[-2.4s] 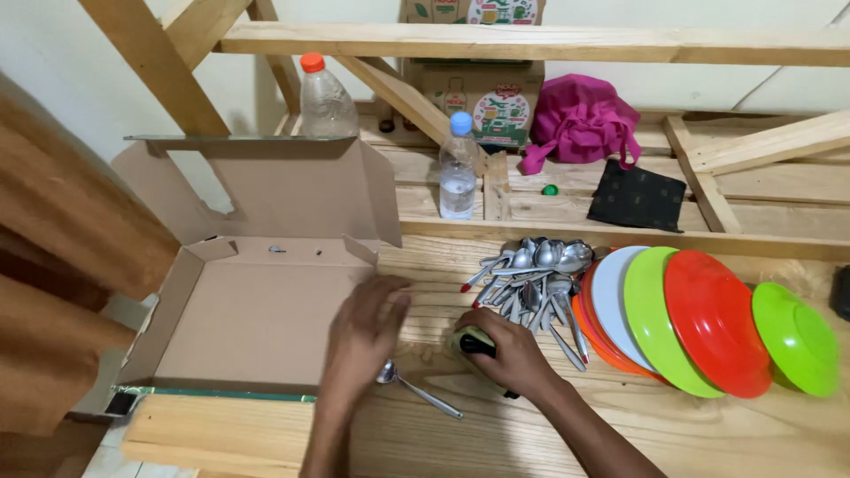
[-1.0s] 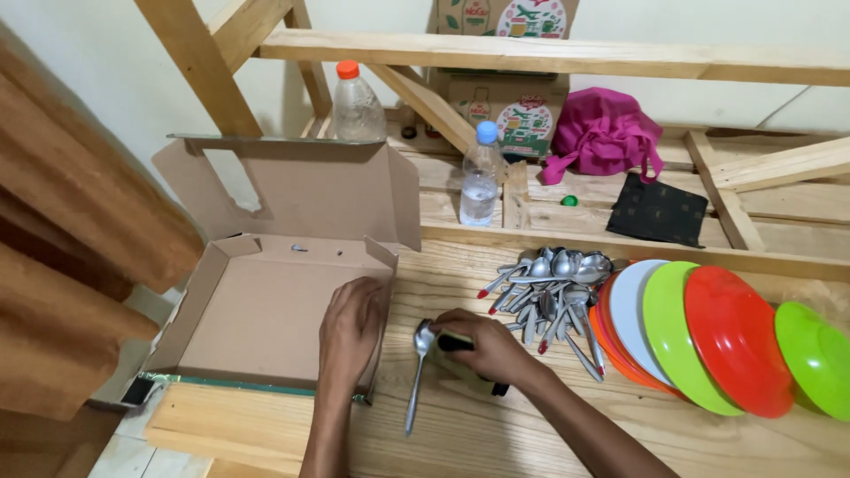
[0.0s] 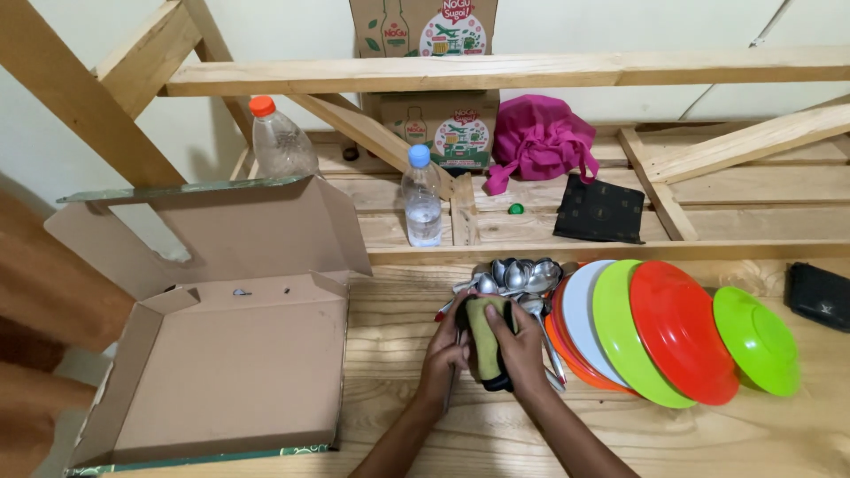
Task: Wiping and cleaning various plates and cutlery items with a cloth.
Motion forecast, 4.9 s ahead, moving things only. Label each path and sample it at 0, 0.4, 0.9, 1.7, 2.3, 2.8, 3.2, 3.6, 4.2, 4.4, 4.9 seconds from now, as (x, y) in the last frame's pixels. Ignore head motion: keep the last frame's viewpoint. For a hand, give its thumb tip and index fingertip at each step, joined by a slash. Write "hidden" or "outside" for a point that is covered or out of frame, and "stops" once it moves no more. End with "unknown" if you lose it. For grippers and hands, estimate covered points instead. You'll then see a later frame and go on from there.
olive green cloth with black trim: (487, 341) (483, 337) (479, 336) (500, 331) (493, 330) (488, 331) (449, 369) (434, 400) (475, 340) (440, 386) (486, 329)
metal spoon: (456, 353) hidden hidden hidden (443, 355) (446, 356) (440, 330) (430, 326) (447, 345) (435, 326) (454, 344)
left hand: (465, 358)/(468, 290) (462, 362)/(473, 300) (461, 371)/(477, 303) (469, 366)/(480, 303) (459, 358)/(476, 300) (459, 361)/(475, 298) (412, 313)/(455, 298) (391, 309)/(443, 288) (438, 319)/(467, 308) (400, 310)/(449, 291) (466, 356)/(479, 303)
right hand: (489, 309)/(482, 300) (486, 322)/(504, 299) (484, 330)/(489, 312) (498, 323)/(510, 309) (497, 324)/(508, 305) (494, 328)/(502, 306) (455, 377)/(453, 343) (443, 403)/(433, 373) (479, 339)/(480, 321) (444, 389)/(439, 360) (492, 326)/(499, 303)

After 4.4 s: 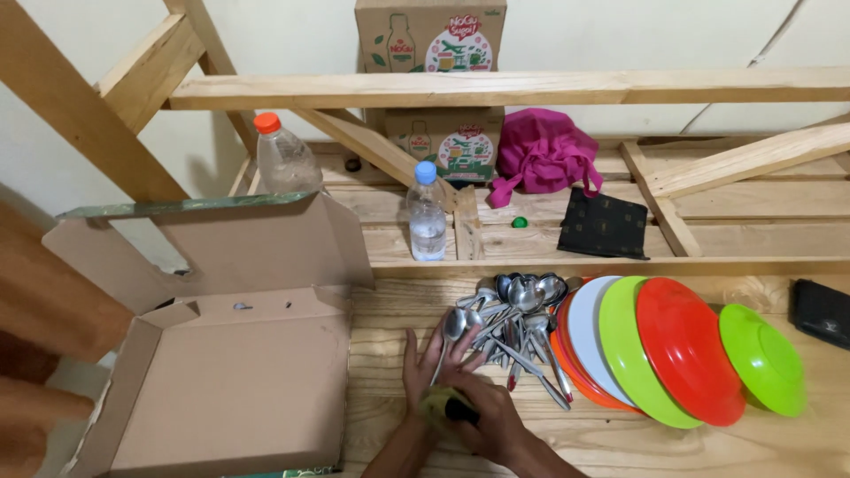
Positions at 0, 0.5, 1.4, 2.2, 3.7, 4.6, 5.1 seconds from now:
olive green cloth with black trim: (446, 408) (493, 349) (446, 415) (489, 361) (522, 355) (535, 346) (480, 375)
metal spoon: (444, 349) (462, 370) (439, 346) (469, 349) (499, 358) (503, 363) (482, 334)
left hand: (405, 329)/(455, 309) (474, 378)/(485, 323) (445, 339)/(435, 304) (448, 342)/(473, 322) (480, 402)/(506, 351) (480, 405)/(512, 354) (469, 388)/(478, 323)
right hand: (450, 411)/(446, 381) (498, 347)/(506, 323) (450, 422)/(437, 388) (492, 361)/(501, 335) (538, 315)/(517, 325) (551, 311)/(535, 311) (479, 355)/(480, 349)

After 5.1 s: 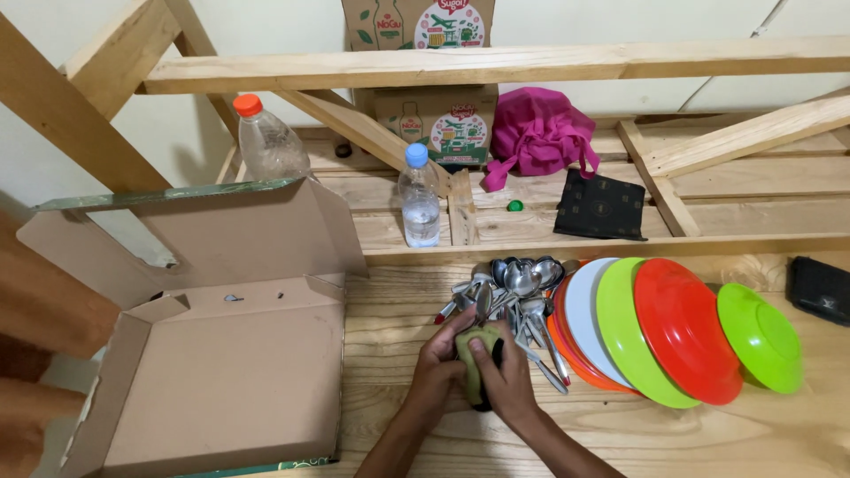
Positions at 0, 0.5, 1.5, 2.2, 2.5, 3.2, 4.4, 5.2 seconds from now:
olive green cloth with black trim: (477, 361) (527, 332) (488, 360) (516, 330) (517, 328) (659, 362) (798, 361) (438, 312)
metal spoon: (478, 320) (494, 347) (470, 326) (471, 316) hidden hidden hidden hidden
small lime green bowl: (761, 337) (761, 337) (761, 337) (761, 337) (761, 337) (761, 337) (773, 299) (439, 282)
left hand: (466, 374)/(474, 308) (468, 390)/(501, 333) (462, 355)/(476, 322) (461, 331)/(462, 307) (451, 331)/(456, 315) (589, 311)/(613, 295) (775, 292)/(758, 245) (383, 283)/(440, 267)
right hand: (475, 342)/(477, 335) (543, 300)/(529, 305) (490, 326)/(482, 307) (541, 298)/(519, 285) (525, 296)/(521, 286) (675, 338)/(660, 314) outside/(821, 320) (422, 328)/(441, 274)

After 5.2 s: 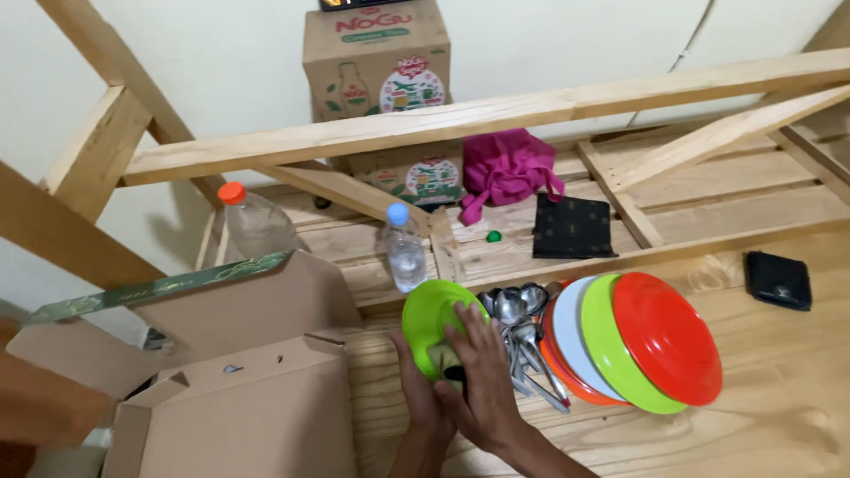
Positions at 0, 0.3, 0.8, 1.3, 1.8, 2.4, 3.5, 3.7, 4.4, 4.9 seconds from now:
olive green cloth with black trim: (450, 364) (431, 385) (427, 361) (466, 340) (504, 357) (480, 342) (504, 375) (504, 346) (477, 416) (469, 372)
small lime green bowl: (444, 328) (459, 356) (469, 344) (478, 401) (470, 387) (474, 396) (450, 370) (470, 388) (460, 379) (470, 382)
left hand: (391, 338)/(442, 312) (397, 368)/(447, 345) (405, 367)/(456, 340) (441, 380)/(472, 361) (415, 373)/(458, 351) (420, 376)/(465, 359) (388, 377)/(419, 353) (411, 379)/(443, 361) (400, 378)/(432, 365) (412, 373)/(445, 365)
right hand: (437, 380)/(449, 327) (422, 396)/(429, 374) (430, 381)/(429, 338) (470, 348)/(464, 314) (520, 372)/(512, 341) (480, 359)/(473, 333) (511, 392)/(499, 375) (512, 360)/(499, 340) (491, 427)/(474, 418) (482, 388)/(460, 371)

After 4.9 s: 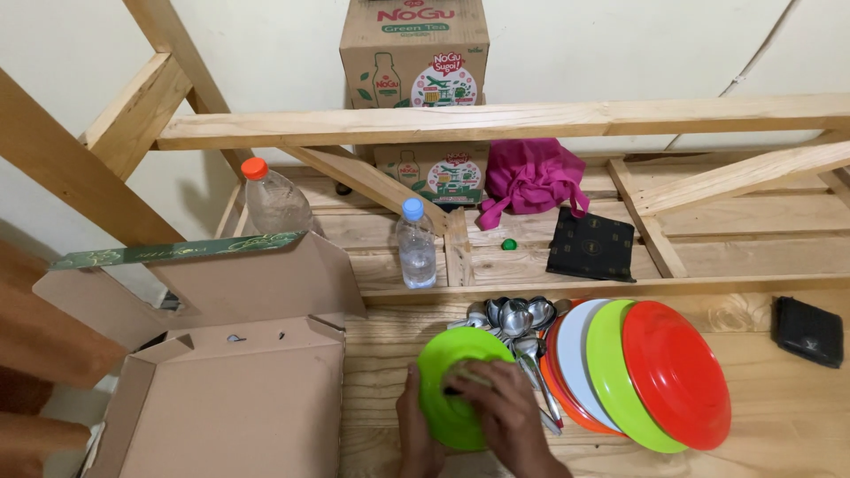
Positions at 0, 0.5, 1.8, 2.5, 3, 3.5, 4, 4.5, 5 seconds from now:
olive green cloth with black trim: (465, 378) (485, 366) (481, 367) (516, 379) (510, 386) (524, 415) (509, 424) (540, 418) (530, 417)
small lime green bowl: (465, 388) (467, 391) (466, 392) (467, 395) (471, 418) (474, 410) (479, 378) (487, 417) (485, 388)
left hand: (409, 370)/(443, 367) (414, 367)/(443, 367) (428, 368)/(458, 381) (445, 401)/(453, 393) (468, 404)/(465, 407) (453, 390)/(458, 394) (423, 383)/(437, 371) (486, 372)/(485, 381) (451, 359)/(462, 361)
right hand: (476, 396)/(456, 376) (494, 382)/(483, 359) (492, 374)/(487, 351) (519, 359)/(508, 332) (492, 372)/(484, 361) (533, 354)/(506, 367) (555, 368)/(524, 365) (512, 353)/(500, 362) (550, 351)/(523, 351)

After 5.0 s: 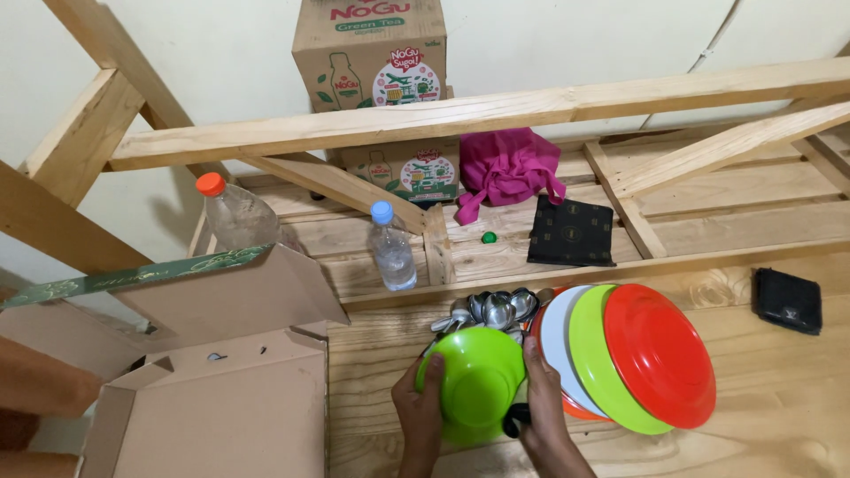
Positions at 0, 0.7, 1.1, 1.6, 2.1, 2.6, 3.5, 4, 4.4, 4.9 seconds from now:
olive green cloth with black trim: (518, 409) (526, 412) (526, 410) (509, 417) (459, 407) (484, 370) (484, 396) (429, 365) (425, 420) (490, 364)
small lime green bowl: (471, 384) (478, 387) (475, 386) (478, 361) (444, 358) (447, 368) (464, 380) (480, 388) (432, 367) (438, 370)
left hand: (435, 358)/(447, 358) (439, 355)/(442, 348) (442, 361)/(449, 366) (418, 358)/(415, 343) (418, 373)/(445, 364) (408, 373)/(428, 358) (408, 377)/(446, 369) (405, 382)/(447, 364) (377, 378)/(409, 364) (384, 370)/(418, 363)
right hand: (533, 342)/(508, 343) (531, 347)/(504, 350) (535, 348)/(511, 347) (521, 379)/(516, 367) (450, 425)/(449, 378) (486, 381)/(483, 354) (479, 397)/(479, 383) (429, 367)/(426, 359) (419, 427)/(421, 411) (487, 357)/(490, 349)

